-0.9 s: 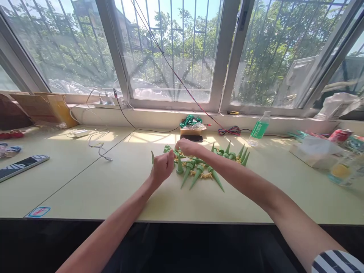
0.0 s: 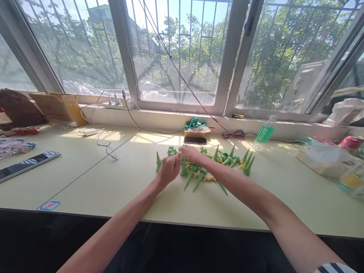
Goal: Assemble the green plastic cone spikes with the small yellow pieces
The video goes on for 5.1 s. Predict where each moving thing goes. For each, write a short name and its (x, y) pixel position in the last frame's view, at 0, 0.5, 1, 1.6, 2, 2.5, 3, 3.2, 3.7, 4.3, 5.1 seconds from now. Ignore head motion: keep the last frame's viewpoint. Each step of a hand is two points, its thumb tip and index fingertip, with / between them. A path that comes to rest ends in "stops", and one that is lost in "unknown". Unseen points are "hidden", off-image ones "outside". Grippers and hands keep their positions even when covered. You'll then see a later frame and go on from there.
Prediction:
left hand: (180, 155)/(179, 168) (186, 158)/(178, 168) (190, 164)/(181, 170) (190, 162)/(186, 167) (191, 163)/(192, 162) (192, 164)/(193, 162) stops
right hand: (185, 155)/(182, 154) (194, 153)/(189, 152) (201, 162)/(199, 162) (201, 162)/(200, 161) (200, 162)/(200, 162) (199, 163)/(199, 163) (197, 165)/(196, 164) (197, 165)/(196, 164) (197, 165)/(196, 165) (197, 164)/(198, 168) (198, 165)/(196, 163)

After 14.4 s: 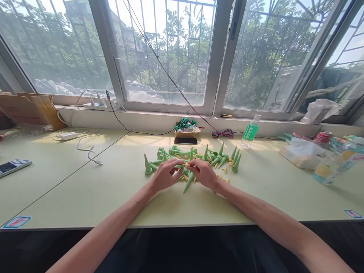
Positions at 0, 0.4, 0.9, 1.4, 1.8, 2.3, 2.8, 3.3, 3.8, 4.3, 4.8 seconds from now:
green plastic cone spike: (179, 166) (181, 163) (182, 164) (182, 170) (182, 170) (181, 172) (181, 173) (183, 171) (183, 172) (181, 168) (185, 166)
left hand: (183, 169)/(186, 165) (185, 169)/(187, 168) (184, 171)/(187, 170) (184, 173)/(186, 173) (185, 174)/(186, 175) (185, 175)/(187, 176) (185, 173)/(187, 173) (186, 172)/(188, 170) (184, 172)/(188, 172) (185, 168)/(186, 166) (186, 171)/(186, 167)
right hand: (187, 167)/(187, 167) (188, 167)/(186, 168) (188, 168)/(186, 169) (188, 170)/(186, 170) (188, 171)/(187, 172) (188, 171)/(187, 174) (188, 170)/(187, 172) (188, 170)/(188, 174) (189, 170)/(190, 174) (186, 169)/(186, 163) (186, 170)/(183, 167)

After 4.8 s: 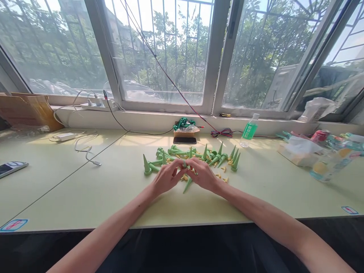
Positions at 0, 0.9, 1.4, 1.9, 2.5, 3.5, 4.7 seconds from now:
green plastic cone spike: (184, 165) (190, 158) (212, 156) (212, 164) (207, 168) stops
left hand: (185, 170)/(185, 166) (183, 167)/(183, 170) (183, 168)/(184, 172) (184, 168)/(183, 173) (184, 168)/(183, 174) (184, 169)/(181, 175) (185, 169)/(179, 177)
right hand: (186, 170)/(182, 167) (191, 163)/(192, 149) (211, 146)/(211, 145) (210, 154)/(213, 155) (222, 146)/(226, 147) (224, 149)/(228, 151) (225, 141)/(228, 144)

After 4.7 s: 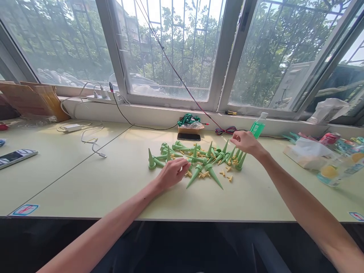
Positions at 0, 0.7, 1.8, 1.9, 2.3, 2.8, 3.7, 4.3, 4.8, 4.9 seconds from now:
green plastic cone spike: (226, 158) (226, 158) (226, 158) (226, 158) (225, 159) (228, 150) (201, 157) (197, 158) stops
right hand: (230, 139)/(233, 142) (227, 154)/(227, 151) (224, 155)/(227, 153) (224, 155)/(227, 153) (226, 157)/(228, 153) (229, 151)/(227, 146) (206, 153)/(208, 150) (203, 151)/(205, 150) unknown

